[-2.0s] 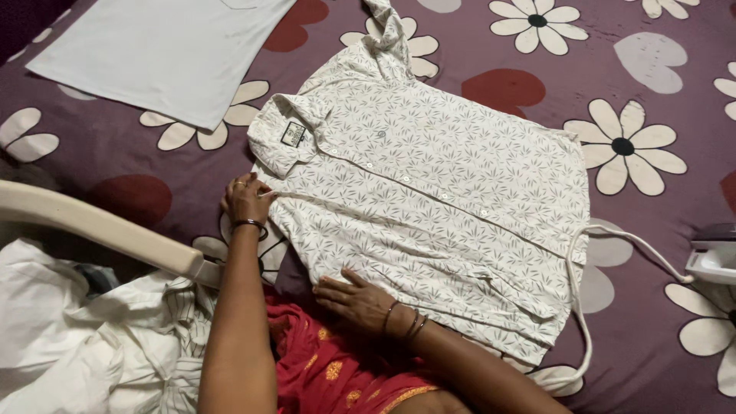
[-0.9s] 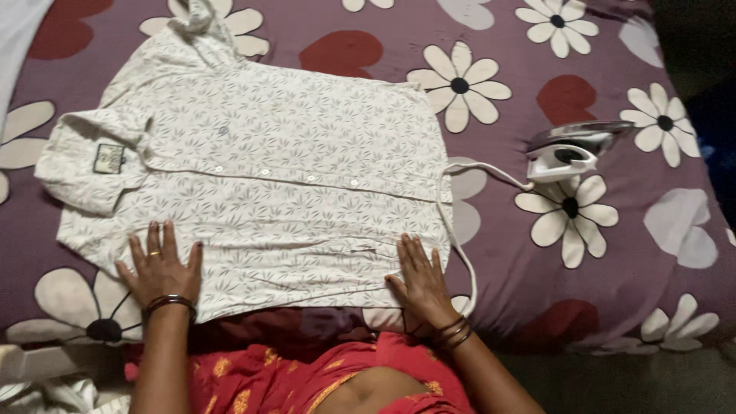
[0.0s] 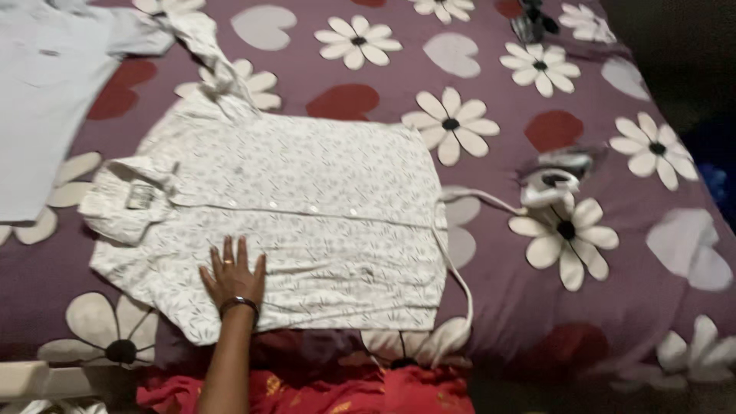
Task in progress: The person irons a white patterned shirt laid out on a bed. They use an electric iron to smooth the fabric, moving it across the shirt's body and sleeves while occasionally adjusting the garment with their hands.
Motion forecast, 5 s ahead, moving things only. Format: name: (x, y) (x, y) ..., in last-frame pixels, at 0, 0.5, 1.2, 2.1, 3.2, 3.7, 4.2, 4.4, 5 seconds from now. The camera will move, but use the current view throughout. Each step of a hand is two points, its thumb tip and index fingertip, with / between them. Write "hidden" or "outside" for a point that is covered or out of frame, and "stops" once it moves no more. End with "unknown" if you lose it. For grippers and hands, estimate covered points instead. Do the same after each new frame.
white electric iron: (554, 181) (513, 143) (526, 179) (441, 219) (359, 285) (396, 277) (361, 283) (315, 290) (322, 276)
left hand: (261, 259)/(239, 237) (342, 269)/(336, 239) (355, 277)/(355, 247) outside (239, 268)/(217, 241) (222, 268)/(196, 243) (217, 268)/(189, 245) unknown
right hand: (419, 251)/(409, 238) (506, 173)/(535, 165) (547, 168)/(543, 170) (478, 224)/(480, 165) (359, 260)/(363, 244) (396, 254)/(403, 235) (365, 262)/(366, 238) (314, 269)/(314, 256) (326, 253)/(331, 235)

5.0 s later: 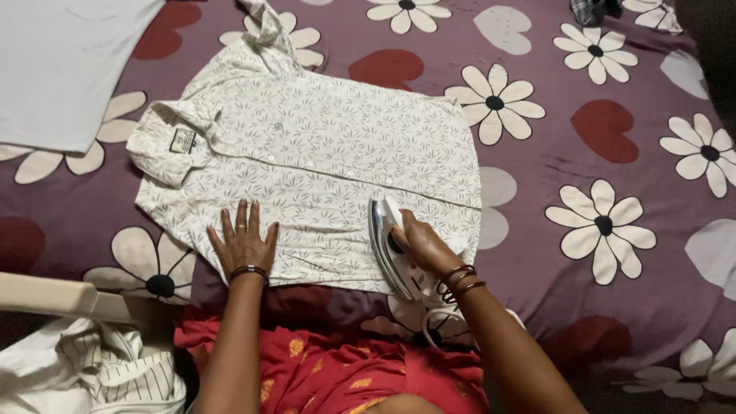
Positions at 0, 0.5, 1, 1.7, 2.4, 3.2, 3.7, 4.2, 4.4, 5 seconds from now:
white electric iron: (394, 246) (338, 246) (343, 252) (284, 232) (251, 236) (205, 217) (199, 216) (186, 226) (205, 247) (247, 233)
left hand: (276, 225)/(253, 200) (278, 223)/(254, 199) (264, 221)/(235, 201) (250, 224)/(226, 204) (201, 194)/(199, 182) (143, 182)/(163, 181) (137, 168)/(153, 165) (122, 170)/(138, 169) (129, 172)/(142, 171) (222, 216)/(215, 198)
right hand: (395, 229)/(399, 214) (332, 233)/(335, 211) (336, 235)/(345, 215) (278, 218)/(282, 203) (241, 220)/(249, 218) (189, 200)/(206, 200) (180, 200)/(195, 199) (166, 211)/(184, 204) (183, 233)/(197, 220) (235, 215)/(251, 204)

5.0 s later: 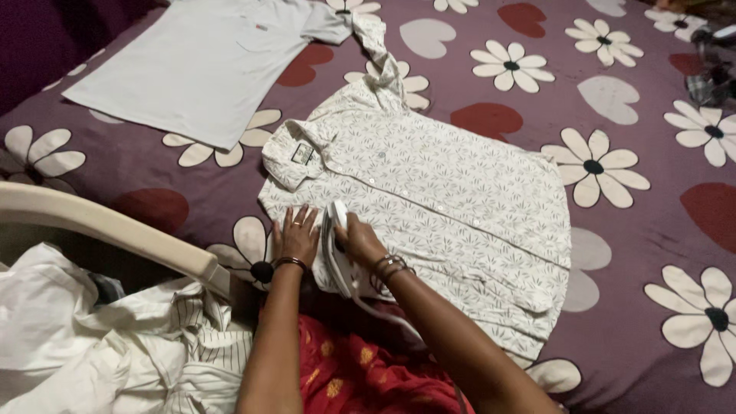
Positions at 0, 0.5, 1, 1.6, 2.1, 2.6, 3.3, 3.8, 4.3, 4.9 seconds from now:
white electric iron: (340, 246) (372, 249) (408, 264) (426, 281) (459, 298) (471, 298) (507, 306) (524, 298) (561, 310) (610, 265)
left hand: (316, 227)/(313, 210) (320, 227)/(309, 206) (353, 240)/(342, 214) (371, 240)/(358, 214) (388, 247)/(380, 222) (400, 255)/(396, 229) (407, 260)/(402, 231) (451, 280)/(456, 255) stops
right hand: (335, 228)/(347, 221) (368, 228)/(375, 233) (407, 243)/(411, 236) (423, 261)/(429, 246) (455, 282)/(461, 267) (468, 278)/(472, 266) (503, 286)/(510, 270) (528, 271)/(514, 291) (559, 294)/(560, 295) (621, 258)/(618, 253)

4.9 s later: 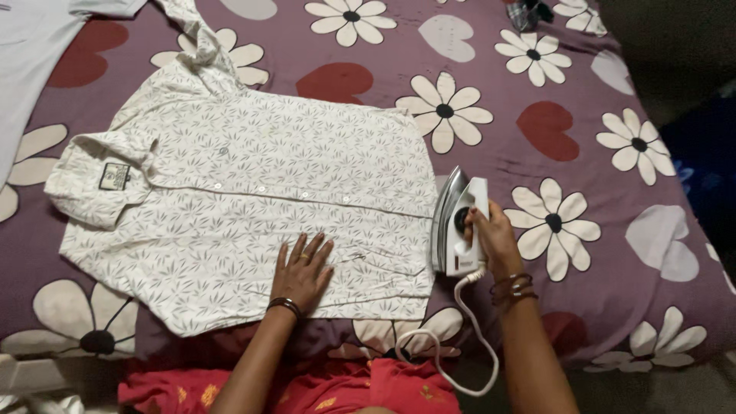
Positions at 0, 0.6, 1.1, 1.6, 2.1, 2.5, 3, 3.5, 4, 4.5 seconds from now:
white electric iron: (460, 223) (477, 179) (505, 149) (505, 169) (502, 165) (502, 170) (508, 162) stops
white leaf-patterned shirt: (259, 204) (259, 204) (259, 204) (259, 204) (259, 204) (259, 204) (259, 204) (259, 204) (259, 204) (272, 184)
left hand: (330, 269)/(330, 240) (330, 261)/(328, 232) (329, 260)/(325, 231) (331, 262)/(329, 231) (330, 262)/(327, 232) (329, 266)/(324, 238) (285, 209)/(279, 190) (228, 129)/(222, 117) (172, 101)/(191, 89) (171, 92)/(198, 81)
right hand: (472, 209)/(470, 204) (491, 168)/(493, 163) (489, 161)/(508, 152) (481, 184)/(490, 176) (480, 182)/(488, 173) (482, 191)/(499, 180) (377, 177)/(373, 172) (269, 195)/(267, 180) (269, 131)/(259, 122) (222, 27)/(227, 37)

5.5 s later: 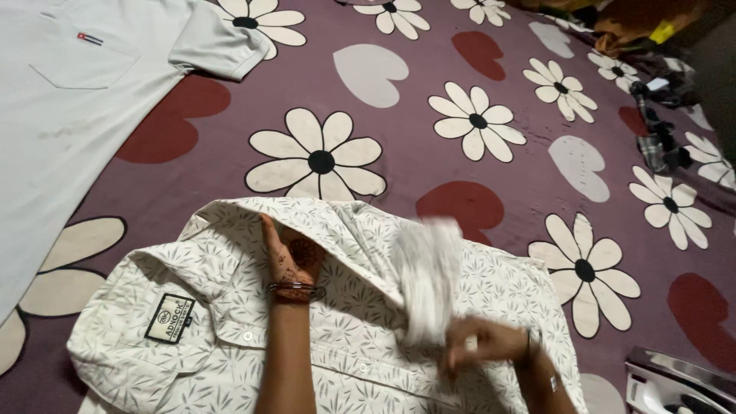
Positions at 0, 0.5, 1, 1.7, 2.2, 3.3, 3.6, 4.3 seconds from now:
white leaf-patterned shirt: (339, 328) (349, 331) (340, 332) (353, 334) (342, 330) (352, 336) stops
left hand: (262, 216)/(291, 204) (304, 224)/(310, 224) (299, 238)/(301, 240) (308, 245)/(310, 239) (314, 245)/(306, 257) (358, 240)/(351, 211) (358, 248)/(346, 216) (359, 250)/(343, 217)
right hand: (450, 365)/(446, 368) (434, 344)/(434, 292) (573, 339)/(565, 345) (516, 302)/(528, 293) (539, 272)/(539, 252) (357, 267)/(374, 237) (451, 297)/(479, 270) (539, 287)/(544, 286)

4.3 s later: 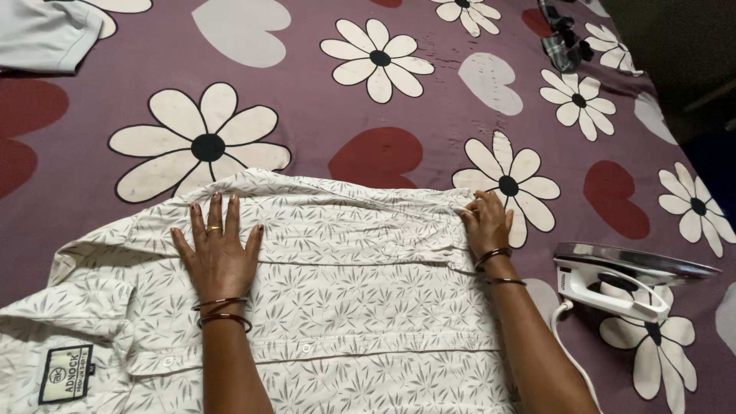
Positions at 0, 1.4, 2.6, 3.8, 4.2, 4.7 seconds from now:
white electric iron: (619, 281) (619, 281) (619, 281) (584, 261) (522, 263) (446, 248)
white leaf-patterned shirt: (287, 313) (328, 330) stops
left hand: (261, 228)/(233, 197) (252, 226)/(226, 197) (300, 284)/(281, 254) (343, 294)/(324, 260) (345, 287)/(320, 252) (343, 285)/(319, 252)
right hand: (464, 213)/(468, 210) (434, 238)/(442, 214) (424, 246)/(434, 222) (573, 281)/(574, 276) (547, 270)/(537, 258) (461, 232)/(456, 228)

